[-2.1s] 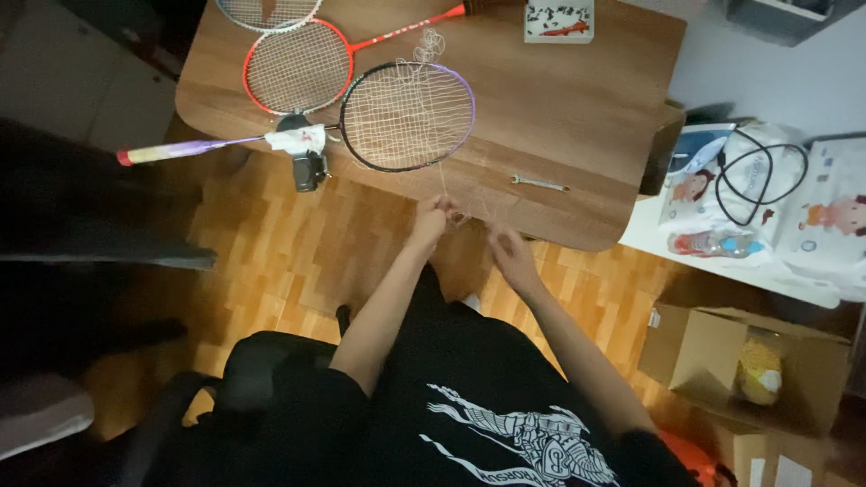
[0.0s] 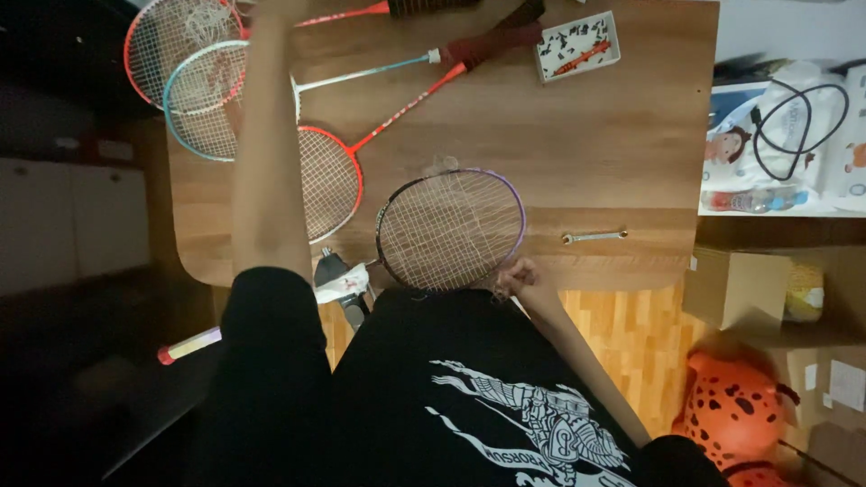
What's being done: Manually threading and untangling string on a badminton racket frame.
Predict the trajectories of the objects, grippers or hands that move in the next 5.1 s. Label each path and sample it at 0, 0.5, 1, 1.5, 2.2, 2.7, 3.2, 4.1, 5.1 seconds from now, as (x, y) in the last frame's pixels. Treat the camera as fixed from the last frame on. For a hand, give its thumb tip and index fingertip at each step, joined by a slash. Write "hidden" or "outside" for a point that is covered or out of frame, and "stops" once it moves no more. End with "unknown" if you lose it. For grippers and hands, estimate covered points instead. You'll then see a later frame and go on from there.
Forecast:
white racket string: (467, 223) (456, 165) (446, 158) (446, 163) (476, 282) (504, 355) (508, 312) (503, 288) (499, 308)
left hand: outside (439, 157)/(444, 157) (430, 154)/(436, 150) (431, 149)/(440, 135) (503, 329)/(506, 304) (527, 390)/(534, 393) (520, 380)/(520, 375) (500, 301)/(485, 288) (501, 332)/(503, 330)
right hand: (503, 277)/(511, 273) (500, 274)/(498, 273) (502, 281)/(500, 281) (512, 308)/(515, 309) (732, 411)/(724, 409) (706, 336)/(711, 324) (499, 258)/(494, 259) (539, 352)/(545, 351) (504, 273)/(504, 266)

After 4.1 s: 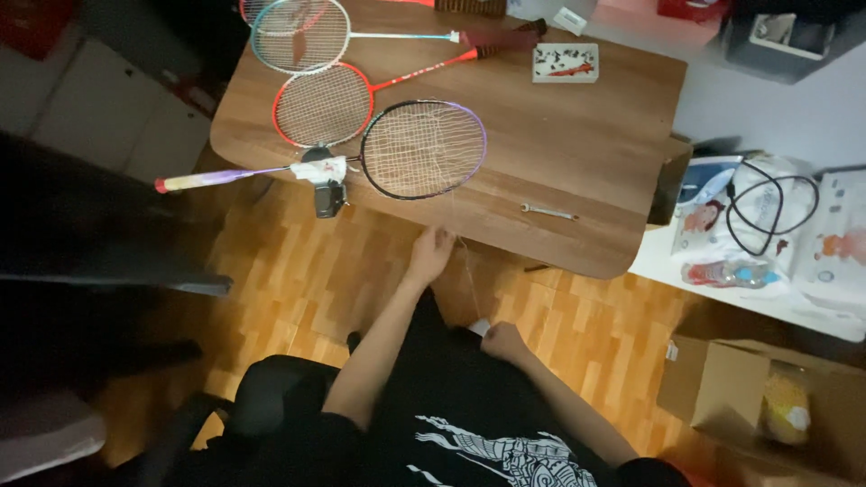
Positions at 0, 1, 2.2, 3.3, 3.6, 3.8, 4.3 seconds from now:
white racket string: (463, 250) (450, 244) (437, 237) (437, 232) (437, 228) stops
left hand: (452, 234)/(444, 228) (445, 267)/(447, 267) (434, 275)/(445, 263) (432, 263)/(443, 259) (436, 265)/(438, 264) (439, 266)/(438, 271) (425, 270)/(435, 274)
right hand: (482, 342)/(488, 345) (463, 211)/(466, 209) (450, 188)/(465, 185) (456, 182)/(460, 180) (458, 154)/(465, 160) (453, 136)/(455, 140) (451, 128)/(454, 122)

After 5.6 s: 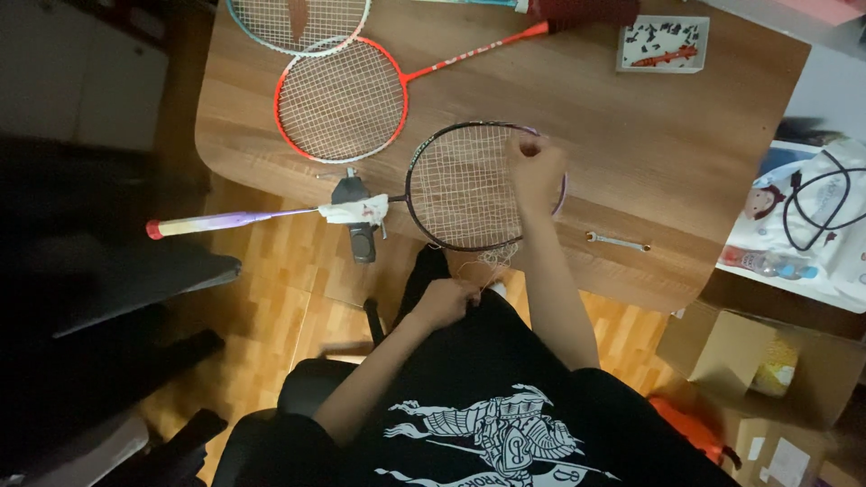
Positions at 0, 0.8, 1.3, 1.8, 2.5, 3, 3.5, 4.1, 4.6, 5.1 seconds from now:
white racket string: (495, 257) (496, 261) (495, 262) (495, 261) (500, 258) (498, 264) (502, 252) (515, 235) (591, 196) (599, 296)
left hand: (464, 296)/(476, 300) (461, 294)/(475, 297) (462, 294)/(469, 301) (463, 292)/(472, 297) (462, 296)/(476, 298) (465, 294)/(475, 300) (474, 294)/(480, 287) (465, 318)/(458, 301) (591, 291)/(593, 263) (613, 316)/(617, 326)
right hand: (511, 142)/(513, 147) (519, 146)/(515, 155) (513, 146)/(515, 152) (516, 143)/(517, 150) (509, 133)/(512, 128) (592, 109)/(591, 109) (823, 224)/(821, 233) outside outside outside

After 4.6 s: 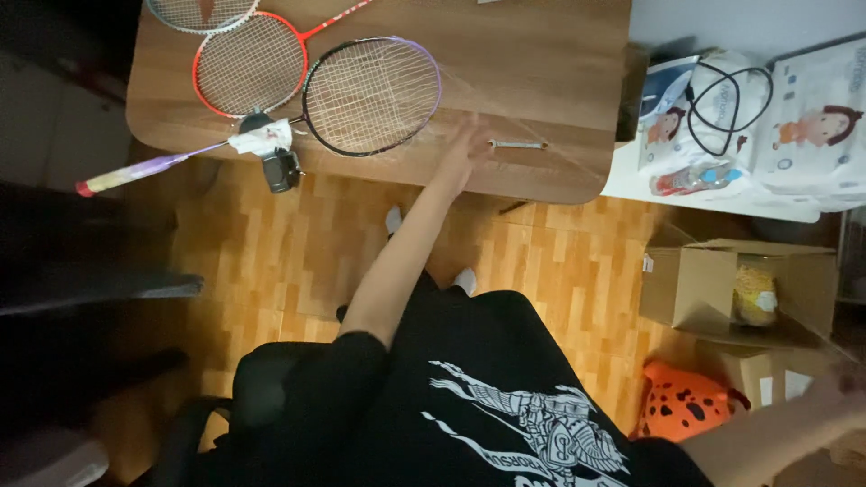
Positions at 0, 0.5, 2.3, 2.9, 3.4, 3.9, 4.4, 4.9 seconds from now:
white racket string: (507, 115) (511, 165) (502, 167) (431, 174) (404, 129) (379, 127) stops
left hand: (471, 117)/(484, 115) (514, 160)/(519, 167) (473, 122)/(480, 113) (385, 138)/(379, 129) (360, 115)/(348, 113) (326, 113)/(316, 98) (324, 108)/(317, 89) (328, 107)/(319, 87)
right hand: outside (859, 409)/(853, 406) (835, 392)/(864, 399) (664, 164)/(658, 159) outside (408, 4)/(408, 1) (404, 1)/(410, 4) (405, 3)/(414, 7)

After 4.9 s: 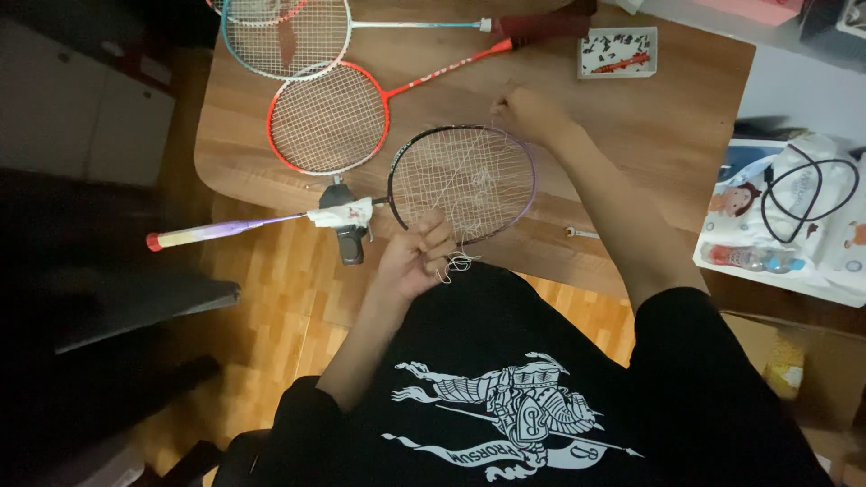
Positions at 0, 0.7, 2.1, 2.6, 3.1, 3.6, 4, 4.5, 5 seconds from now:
white racket string: (459, 257) (459, 255) (457, 257) (460, 260) (472, 279) (499, 303) (502, 314) (527, 319) (539, 331)
left hand: (426, 251)/(419, 228) (426, 249)/(420, 227) (430, 247)/(420, 227) (436, 243)/(422, 223) (442, 250)/(445, 236) (464, 339)/(466, 349) (486, 402)/(480, 417) (542, 428)/(536, 430) (551, 454)/(543, 460)
right hand: (500, 113)/(507, 116) (503, 114)/(509, 114) (511, 142)/(506, 136) (507, 139)/(508, 141) (510, 183)/(508, 180) (511, 203)/(511, 209) (512, 203)/(508, 209) (507, 201)/(505, 203) (518, 200)/(508, 204)

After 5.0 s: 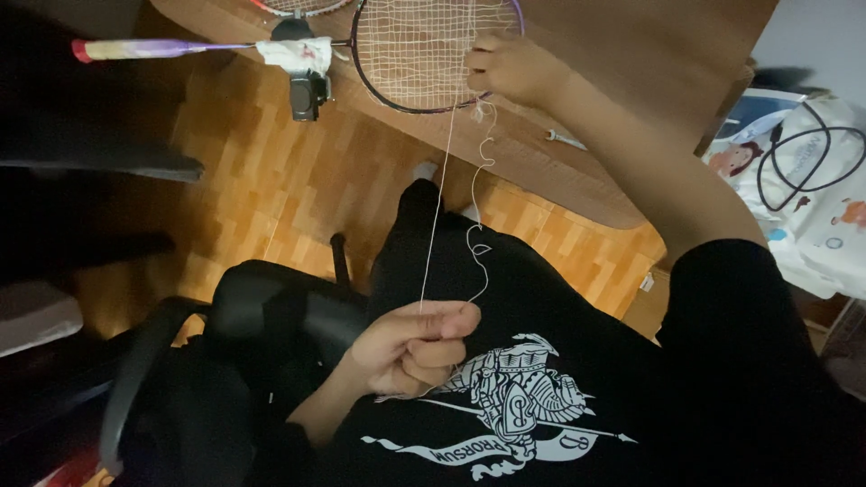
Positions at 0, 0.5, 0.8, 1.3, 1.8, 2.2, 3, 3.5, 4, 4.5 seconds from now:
white racket string: (476, 216) (476, 222) (477, 224) (473, 222) (474, 224) (476, 224) (436, 219) (395, 192) (388, 171) (497, 110)
left hand: (448, 324)/(439, 328) (446, 324)/(437, 326) (445, 325)/(436, 326) (442, 321)/(433, 324) (444, 321)/(434, 324) (443, 319)/(432, 324) (399, 233)/(407, 234) (353, 222)/(366, 233) (355, 196)/(368, 195) (505, 244)/(506, 234)
right hand: (489, 81)/(477, 84) (491, 83)/(476, 90) (495, 89)/(484, 96) (483, 87)/(481, 99) (478, 99)/(475, 104) (477, 98)/(483, 104) (542, 94)/(542, 83) (674, 43)/(667, 42) (558, 33)/(559, 30) (540, 9)/(542, 2)

